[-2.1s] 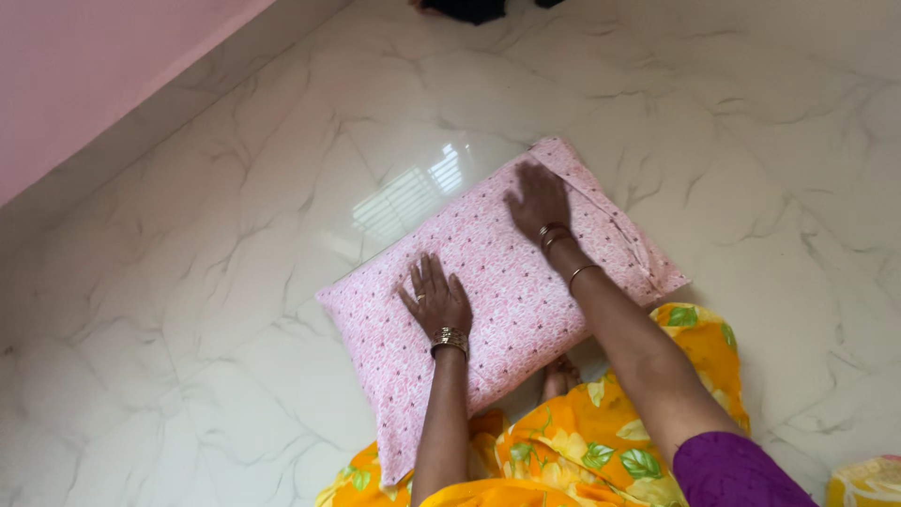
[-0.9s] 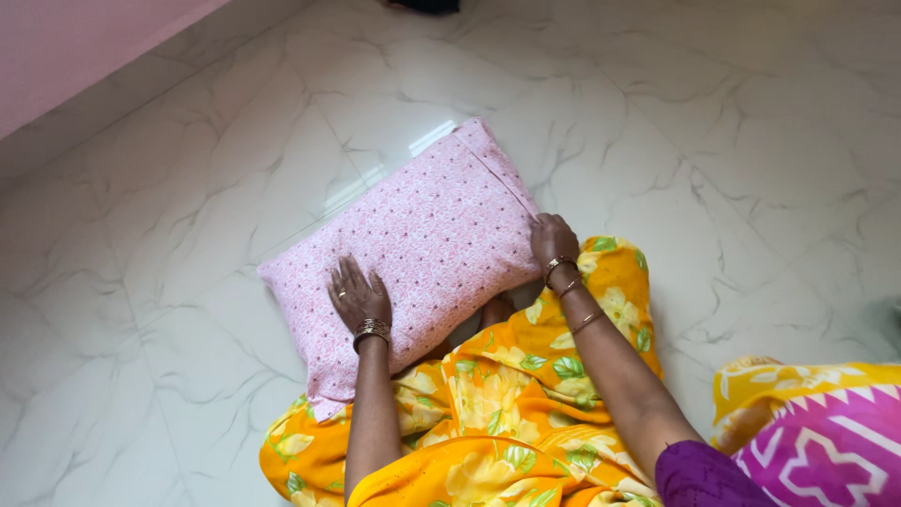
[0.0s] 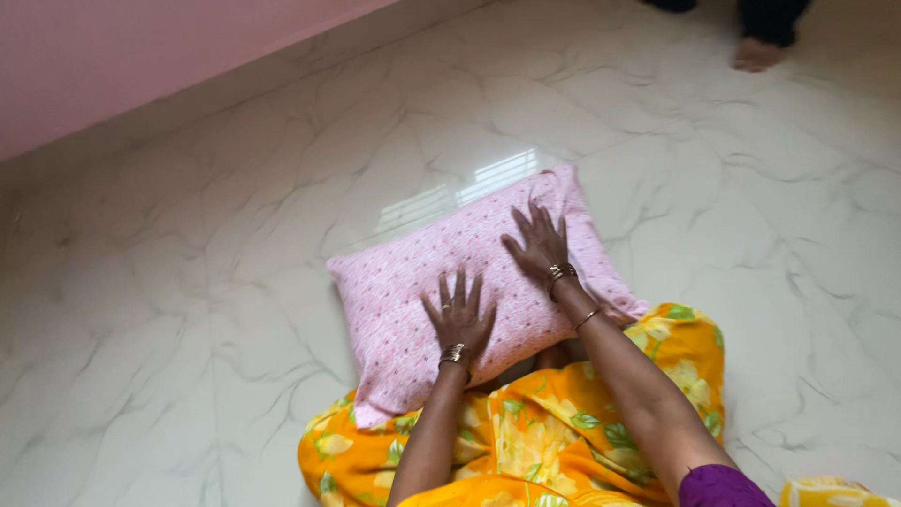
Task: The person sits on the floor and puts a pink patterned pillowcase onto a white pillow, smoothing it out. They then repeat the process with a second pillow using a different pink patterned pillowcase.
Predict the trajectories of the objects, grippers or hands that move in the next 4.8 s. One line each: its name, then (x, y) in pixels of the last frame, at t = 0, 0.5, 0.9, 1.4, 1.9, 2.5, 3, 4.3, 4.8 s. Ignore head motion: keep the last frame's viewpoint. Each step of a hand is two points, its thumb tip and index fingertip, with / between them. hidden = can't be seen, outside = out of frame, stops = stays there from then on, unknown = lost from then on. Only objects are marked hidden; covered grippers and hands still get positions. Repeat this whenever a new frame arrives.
left hand: (495, 304)/(479, 273) (406, 269)/(381, 254) (401, 272)/(372, 259) (422, 300)/(395, 281) (420, 301)/(393, 282) (419, 300)/(391, 282) (418, 301)/(392, 283) (388, 322)/(357, 319) (403, 315)/(377, 299)
right hand: (507, 238)/(520, 209) (498, 245)/(507, 215) (500, 249)/(512, 219) (445, 266)/(448, 233) (422, 243)/(437, 213) (371, 271)/(378, 237) (507, 211)/(522, 189) (549, 251)/(572, 229) (441, 298)/(450, 261)

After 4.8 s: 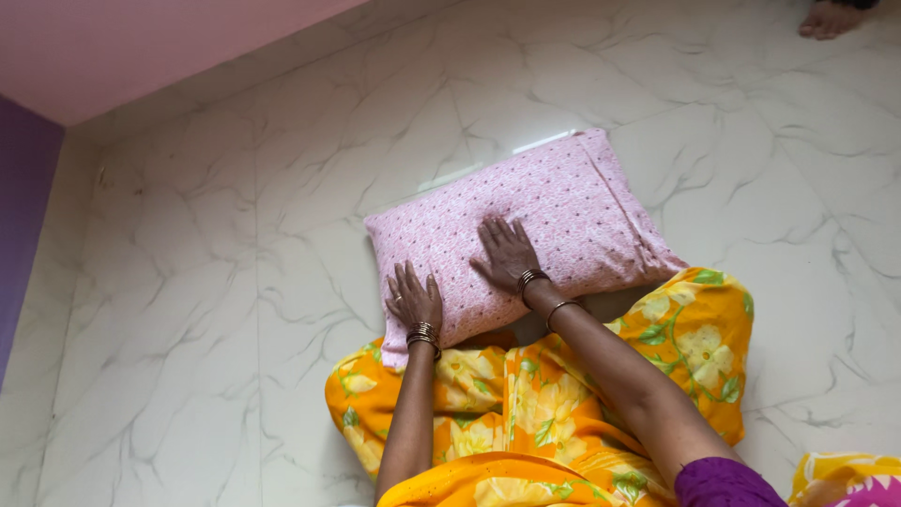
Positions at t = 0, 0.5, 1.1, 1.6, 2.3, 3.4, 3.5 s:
light pink floral pillow: (518, 239) (518, 239) (520, 241) (511, 256) stops
left hand: (432, 277)/(407, 261) (472, 267)/(453, 244) (468, 270)/(449, 248) (470, 277)/(449, 255) (469, 254)/(441, 232) (485, 257)/(453, 233) (487, 260)/(455, 235)
right hand: (470, 261)/(481, 224) (574, 250)/(580, 229) (610, 259)/(617, 254) (513, 239)/(516, 217) (483, 232)/(500, 199) (486, 227)/(504, 191) (488, 226)/(506, 191)

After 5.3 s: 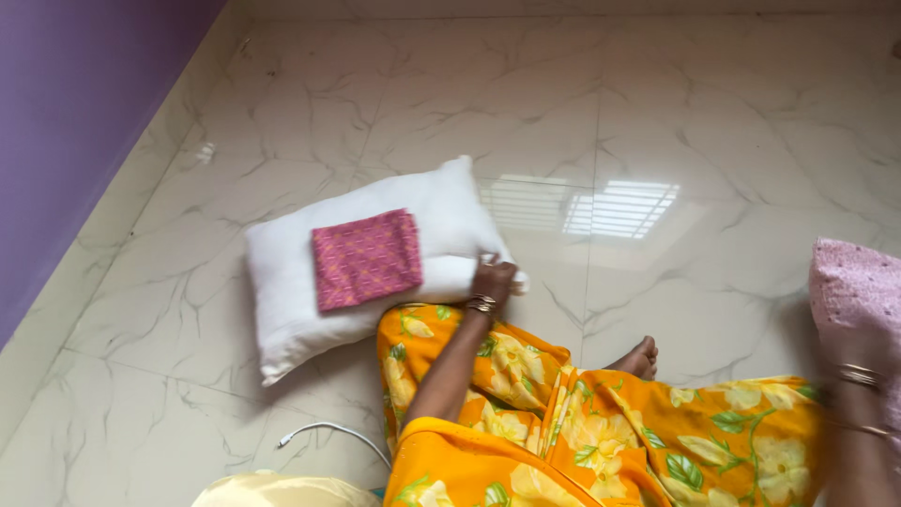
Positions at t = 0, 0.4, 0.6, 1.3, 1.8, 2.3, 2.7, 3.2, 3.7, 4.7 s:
white pillow: (373, 265) (547, 226) (561, 213) (626, 214) stops
magenta patterned pillowcase: (366, 259) (538, 216) (566, 202) (583, 239) (602, 233) (674, 302) (648, 317) (717, 279) (611, 203) (617, 243)
left hand: (519, 280)/(516, 275) (626, 359)/(632, 350) (606, 365)/(624, 355) (503, 267)/(509, 250) (572, 297)/(554, 258) (505, 260)/(507, 247) (571, 302)/(539, 267) (545, 181)/(538, 165) (493, 270)/(487, 254) (554, 304)/(565, 299)

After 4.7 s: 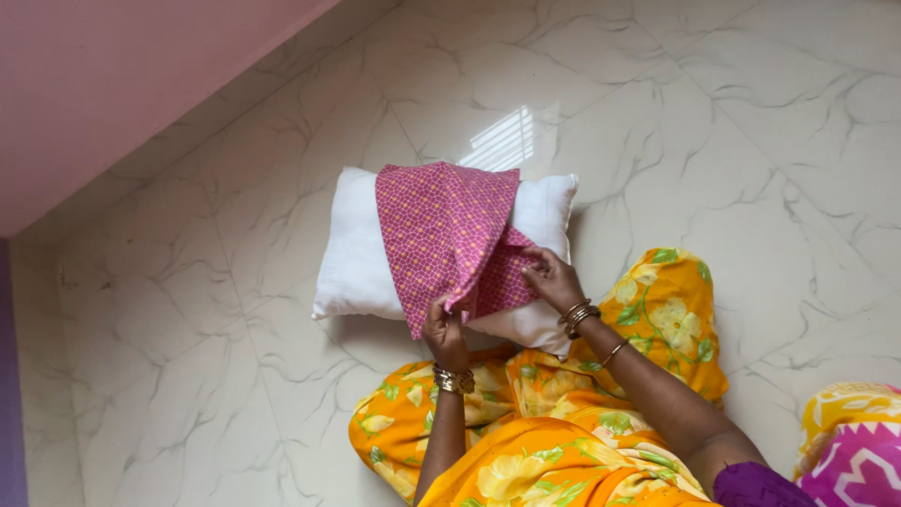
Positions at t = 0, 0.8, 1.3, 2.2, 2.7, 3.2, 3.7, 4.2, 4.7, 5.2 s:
magenta patterned pillowcase: (450, 242) (469, 294) (521, 270) (442, 221) (461, 219) (463, 232) (479, 250) (489, 266) (520, 288) (510, 278)
left hand: (457, 305)/(462, 296) (296, 359)/(300, 362) (371, 363)/(371, 351) (507, 349)/(508, 344) (478, 324)/(458, 307) (464, 320)/(458, 318) (397, 335)/(387, 332) (410, 382)/(410, 370) (367, 387)/(374, 363) (374, 363)/(339, 325)
right hand: (518, 272)/(518, 251) (576, 186)/(574, 173) (618, 98)/(612, 91) (535, 316)/(529, 306) (515, 331)/(513, 310) (531, 292)/(528, 283) (603, 275)/(611, 263) (637, 268)/(633, 256) (699, 269)/(688, 238) (672, 222)/(672, 183)

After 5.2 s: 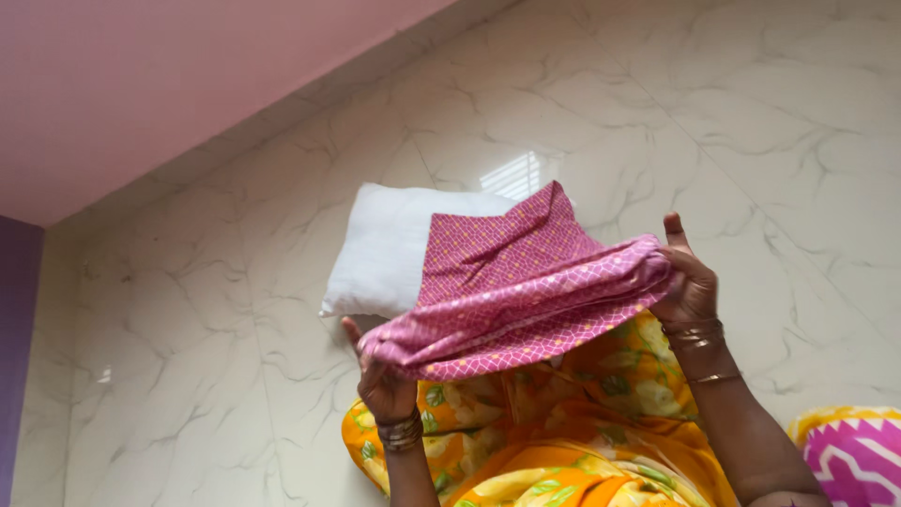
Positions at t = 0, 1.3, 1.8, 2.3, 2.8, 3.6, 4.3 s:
magenta patterned pillowcase: (510, 289) (445, 245) (443, 217) (442, 222) (447, 221) (462, 241) (471, 247)
left hand: (374, 355)/(345, 317) (319, 343)/(269, 296) (379, 323)/(363, 316) (415, 321)/(398, 326) (400, 321)/(394, 323) (390, 328)/(392, 323) (431, 351)/(417, 335)
right hand: (661, 245)/(662, 212) (605, 144)/(614, 114) (585, 231)/(588, 222) (556, 250)/(570, 235) (568, 243)/(574, 237) (594, 231)/(593, 213) (603, 230)/(599, 218)

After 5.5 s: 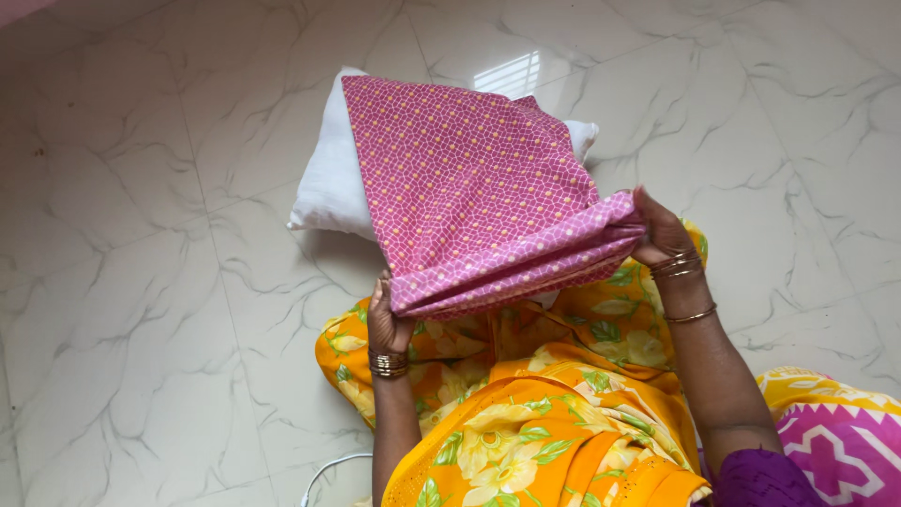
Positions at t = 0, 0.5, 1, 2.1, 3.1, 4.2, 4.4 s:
white pillow: (415, 183) (415, 183) (415, 183) (415, 183) (415, 183) (402, 165) (475, 102)
magenta patterned pillowcase: (479, 200) (481, 199) (488, 197) (449, 210) (347, 284) (333, 298) (339, 301)
left hand: (383, 283)/(388, 273) (393, 283)/(397, 268) (415, 287)/(419, 291) (308, 308)/(332, 304) (380, 367)/(373, 370) (328, 262)/(336, 264) (337, 238)/(343, 250)
right hand: (637, 191)/(622, 197) (623, 196)/(608, 192) (629, 222)/(617, 195) (590, 190)/(569, 171) (422, 210)/(408, 202) (446, 127)/(464, 114) (527, 87)/(543, 71)

